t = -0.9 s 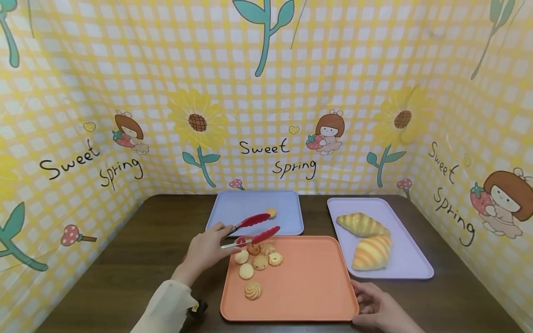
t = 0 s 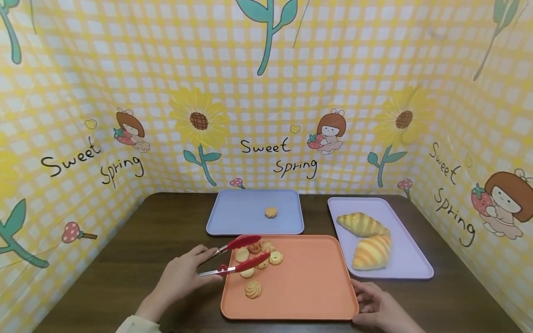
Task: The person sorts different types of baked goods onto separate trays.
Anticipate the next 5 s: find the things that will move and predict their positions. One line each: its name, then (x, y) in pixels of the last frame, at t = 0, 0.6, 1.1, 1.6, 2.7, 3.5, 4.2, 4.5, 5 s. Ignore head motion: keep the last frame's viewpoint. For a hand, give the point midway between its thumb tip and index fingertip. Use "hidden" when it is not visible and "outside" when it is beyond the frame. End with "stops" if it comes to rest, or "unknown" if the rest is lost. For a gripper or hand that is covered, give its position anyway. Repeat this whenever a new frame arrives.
red-tipped metal tongs: (223, 260) (220, 282) (217, 289) (214, 293) (213, 292) (209, 293) (210, 294) (209, 291) (211, 282)
golden swirl cookie: (253, 289) (253, 289) (253, 289) (253, 289) (253, 289) (255, 290) (257, 291) (256, 287) (258, 277)
left hand: (213, 262) (209, 283) (208, 290) (205, 293) (203, 293) (199, 294) (200, 295) (199, 293) (200, 285)

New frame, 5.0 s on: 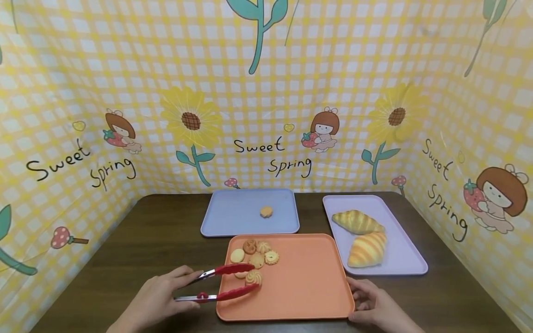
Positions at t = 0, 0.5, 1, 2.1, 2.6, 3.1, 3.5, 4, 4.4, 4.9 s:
red-tipped metal tongs: (206, 285) (208, 275) (211, 262) (218, 236) (220, 229) (224, 221) (224, 214) stops
golden swirl cookie: (253, 277) (255, 266) (256, 255) (257, 226) (255, 218) (254, 209) (251, 201) (252, 201) (249, 205) (249, 205)
left hand: (195, 288) (196, 277) (199, 265) (205, 239) (207, 232) (210, 223) (212, 216) (216, 216) stops

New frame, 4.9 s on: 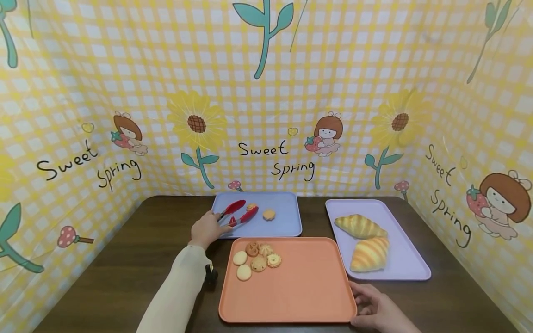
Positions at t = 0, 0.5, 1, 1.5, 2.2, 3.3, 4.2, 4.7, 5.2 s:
red-tipped metal tongs: (230, 216) (231, 216) (230, 221) (234, 234) (236, 257) (241, 265) stops
left hand: (219, 221) (219, 219) (217, 225) (217, 237) (222, 259) (230, 267) stops

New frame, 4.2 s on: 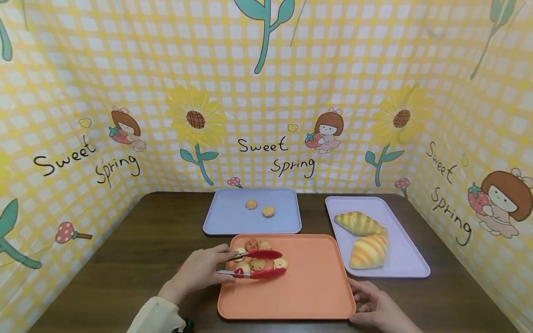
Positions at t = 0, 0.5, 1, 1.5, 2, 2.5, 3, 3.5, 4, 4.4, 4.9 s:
red-tipped metal tongs: (241, 264) (241, 262) (243, 262) (243, 262) (243, 257) (241, 250) (239, 240) (238, 230) (232, 224) (226, 220) (225, 221)
pale flower-shaped cookie: (280, 264) (281, 263) (281, 264) (282, 263) (282, 255) (281, 245) (279, 233) (276, 221) (266, 213) (256, 209) (251, 210)
left hand: (230, 265) (231, 264) (232, 262) (231, 263) (231, 259) (231, 252) (229, 243) (228, 233) (221, 227) (214, 223) (213, 223)

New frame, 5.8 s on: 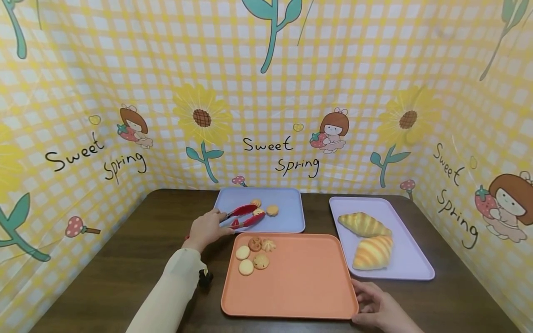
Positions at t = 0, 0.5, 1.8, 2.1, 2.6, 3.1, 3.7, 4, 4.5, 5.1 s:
red-tipped metal tongs: (235, 219) (234, 219) (234, 230) (237, 240) (242, 249) stops
left hand: (223, 221) (221, 221) (220, 232) (223, 242) (229, 250) stops

